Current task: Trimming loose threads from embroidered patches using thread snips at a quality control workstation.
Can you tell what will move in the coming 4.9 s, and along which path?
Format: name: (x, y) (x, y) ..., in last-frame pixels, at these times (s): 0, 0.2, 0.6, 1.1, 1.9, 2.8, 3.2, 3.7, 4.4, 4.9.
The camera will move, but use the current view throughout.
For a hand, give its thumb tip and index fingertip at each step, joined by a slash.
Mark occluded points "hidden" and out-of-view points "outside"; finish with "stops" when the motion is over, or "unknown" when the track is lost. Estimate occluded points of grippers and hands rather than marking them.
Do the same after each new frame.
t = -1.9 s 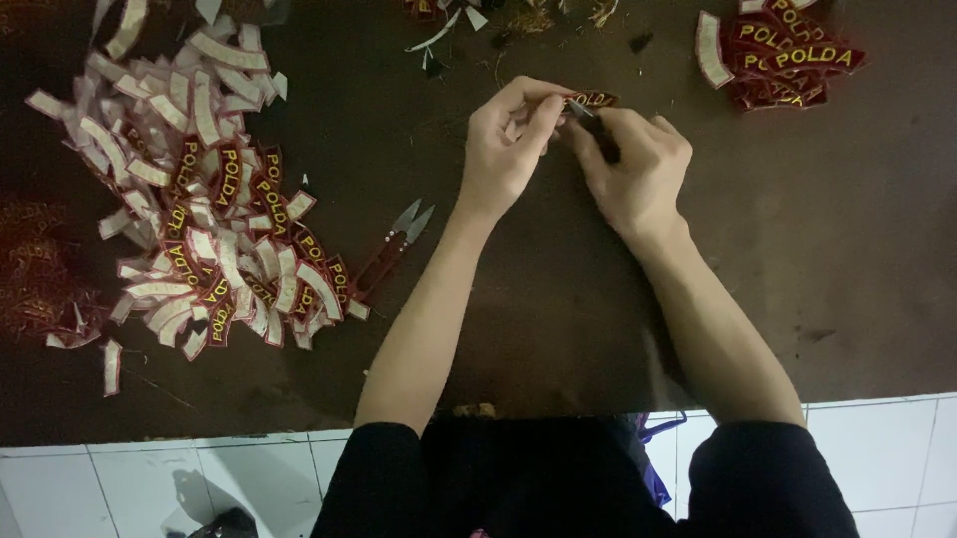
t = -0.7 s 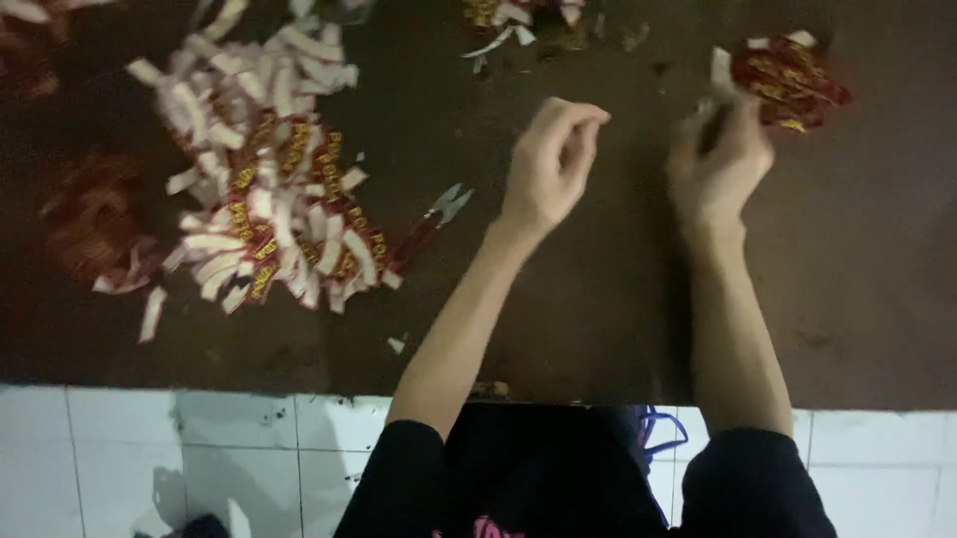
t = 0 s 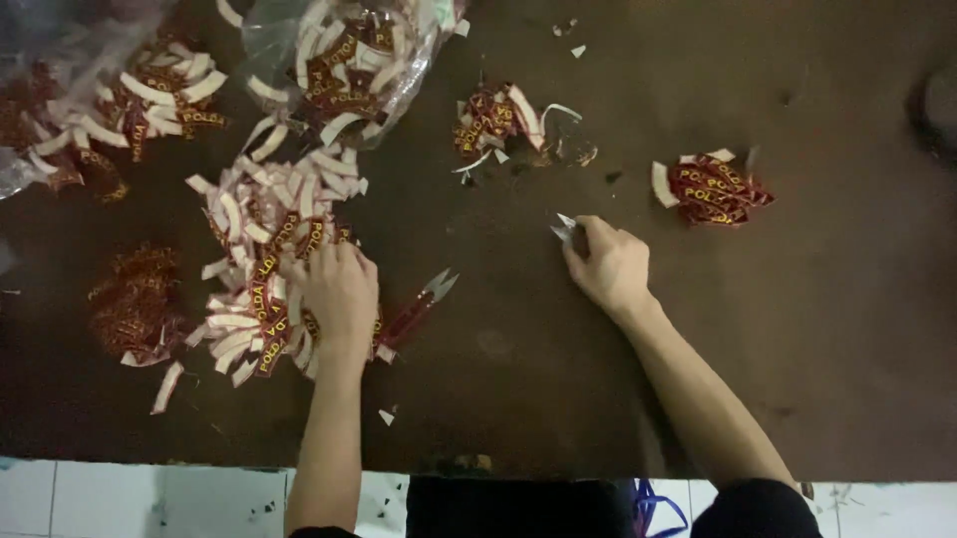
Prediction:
dark-handled metal thread snips: (573, 235) (578, 233) (597, 232) (606, 221) (580, 223) (569, 221) stops
red POLDA patch: hidden hidden (547, 226) (553, 226) (559, 200) (559, 198) (565, 199) stops
left hand: (360, 258)/(353, 259) (350, 232)/(351, 231) (545, 220)/(550, 215) (556, 227)/(557, 208) (536, 208)/(548, 201) (536, 203)/(549, 203) (542, 207)/(550, 206) (537, 203)/(548, 208) (539, 207)/(550, 203) (542, 214)/(549, 211)
right hand: (570, 248)/(579, 225) (571, 243)/(579, 225) (583, 228)/(572, 220) (575, 226)/(571, 221) (563, 230)/(583, 214) stops

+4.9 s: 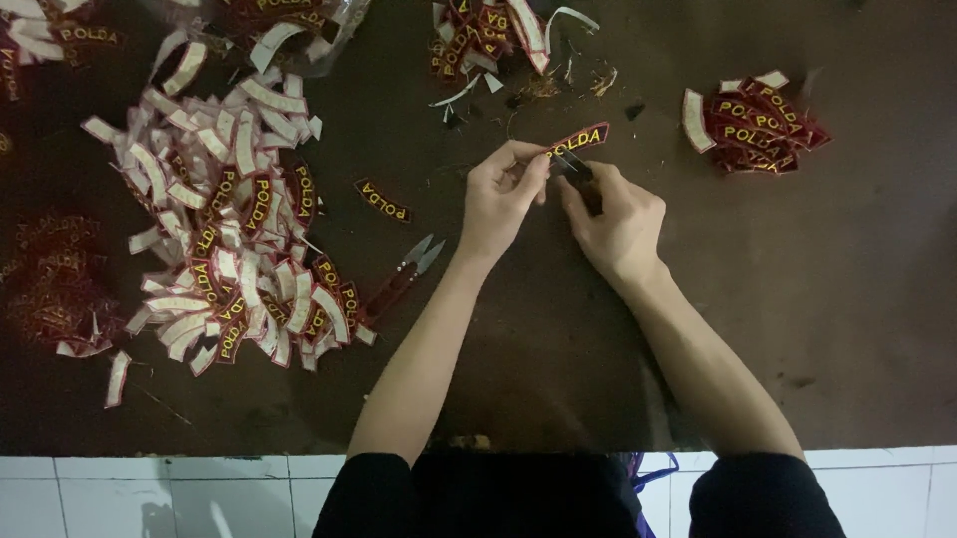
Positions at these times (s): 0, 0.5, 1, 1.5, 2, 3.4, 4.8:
dark-handled metal thread snips: (577, 172) (576, 176) (579, 170) (607, 163) (575, 172) (644, 160) (577, 171)
red POLDA patch: (577, 140) (578, 139) (578, 135) (574, 149) (550, 163) (585, 166) (571, 137)
left hand: (545, 162)/(553, 158) (543, 157)/(555, 156) (548, 160)/(558, 145) (538, 159)/(548, 156) (522, 156)/(536, 143) (561, 173)/(568, 174) (546, 165)/(558, 156)
right hand: (564, 182)/(581, 170) (561, 184)/(577, 176) (564, 182)/(583, 167) (588, 171)/(598, 158) (572, 185)/(587, 167) (620, 153)/(606, 178) (568, 184)/(581, 167)

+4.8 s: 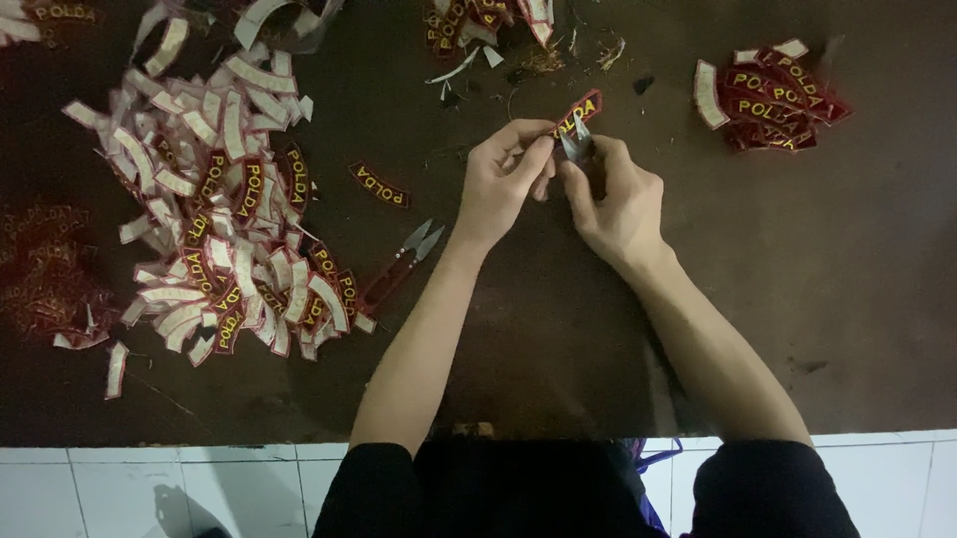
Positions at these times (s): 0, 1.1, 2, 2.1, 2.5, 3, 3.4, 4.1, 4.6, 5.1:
dark-handled metal thread snips: (582, 151) (581, 156) (585, 153) (582, 155) (589, 155) (651, 144) (584, 152) stops
red POLDA patch: (576, 115) (563, 107) (568, 114) (564, 112) (569, 116) (568, 130) (564, 122) (570, 136) (568, 131) (568, 126)
right hand: (573, 165)/(586, 146) (562, 168)/(583, 148) (575, 162)/(582, 152) (570, 162)/(582, 151) (573, 165)/(590, 150) (646, 144)/(645, 102) (565, 161)/(586, 142) (565, 166)/(585, 153) (556, 171)/(582, 157) (564, 164)/(578, 164)

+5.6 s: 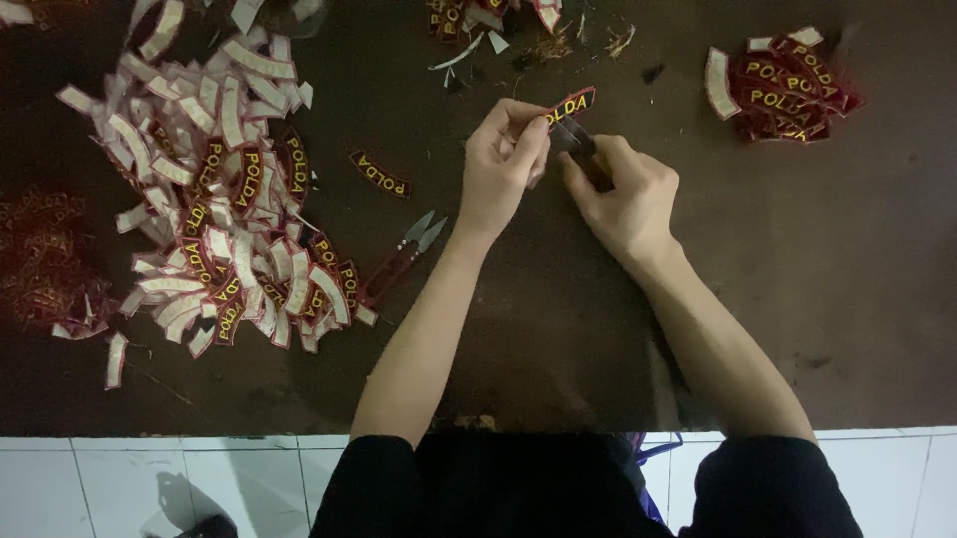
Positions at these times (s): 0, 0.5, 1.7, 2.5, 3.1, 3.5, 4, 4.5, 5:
dark-handled metal thread snips: (580, 146) (581, 153) (588, 139) (584, 141) (580, 145) (582, 145) (669, 132) (658, 133) (631, 152)
red POLDA patch: (565, 108) (575, 126) (575, 108) (573, 110) (576, 110) (575, 110) (597, 124) (586, 125) (562, 136)
left hand: (544, 122)/(552, 121) (547, 129)/(555, 137) (551, 129)/(556, 126) (552, 128)/(545, 145) (552, 130)/(556, 140) (551, 127)/(554, 137) (581, 144)/(576, 142) (501, 111)/(542, 101) (574, 140)/(579, 140)
right hand: (565, 158)/(585, 153) (562, 164)/(589, 148) (573, 152)/(598, 134) (569, 157)/(592, 131) (572, 156)/(581, 142) (575, 154)/(581, 145) (633, 118)/(626, 128) (624, 122)/(615, 128) (596, 145)/(598, 140)

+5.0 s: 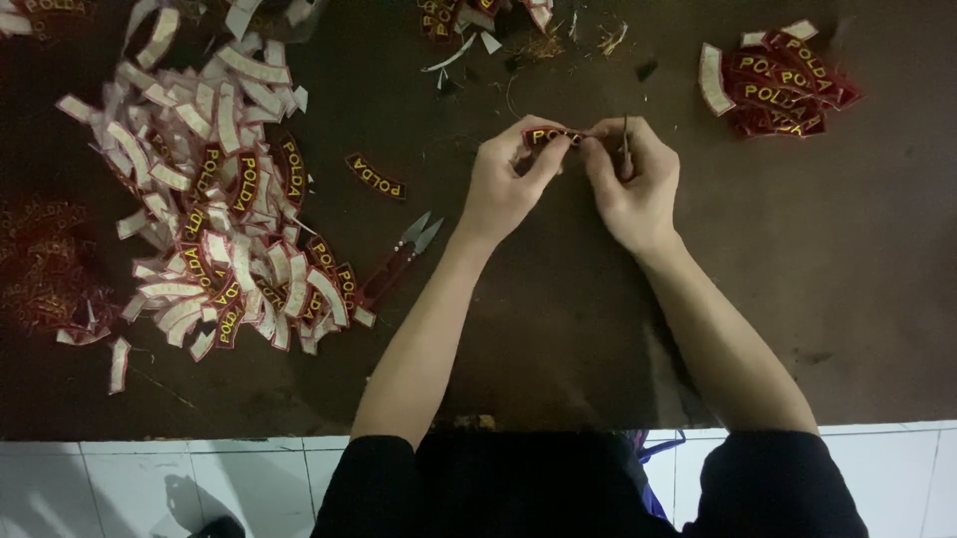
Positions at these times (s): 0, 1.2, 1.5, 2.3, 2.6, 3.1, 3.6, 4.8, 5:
dark-handled metal thread snips: (627, 151) (608, 148) (592, 141) (592, 142) (586, 139) (619, 154) (610, 153) (581, 139) (583, 142)
red POLDA patch: (556, 136) (544, 115) (549, 113) (539, 116) (547, 117) (550, 125) (561, 150) (538, 127) (542, 126)
left hand: (568, 140)/(574, 140) (535, 120)/(546, 128) (532, 118)/(553, 122) (531, 116)/(555, 116) (541, 121)/(554, 112) (547, 130)/(558, 123) (575, 148)/(585, 136) (545, 126)/(558, 126) (546, 125)/(559, 123)
right hand: (591, 144)/(593, 139) (586, 148)/(610, 127) (571, 154)/(598, 134) (574, 146)/(586, 139) (568, 152)/(587, 131) (577, 151)/(600, 130) (597, 142)/(598, 136) (564, 150)/(585, 138) (568, 148)/(580, 142)

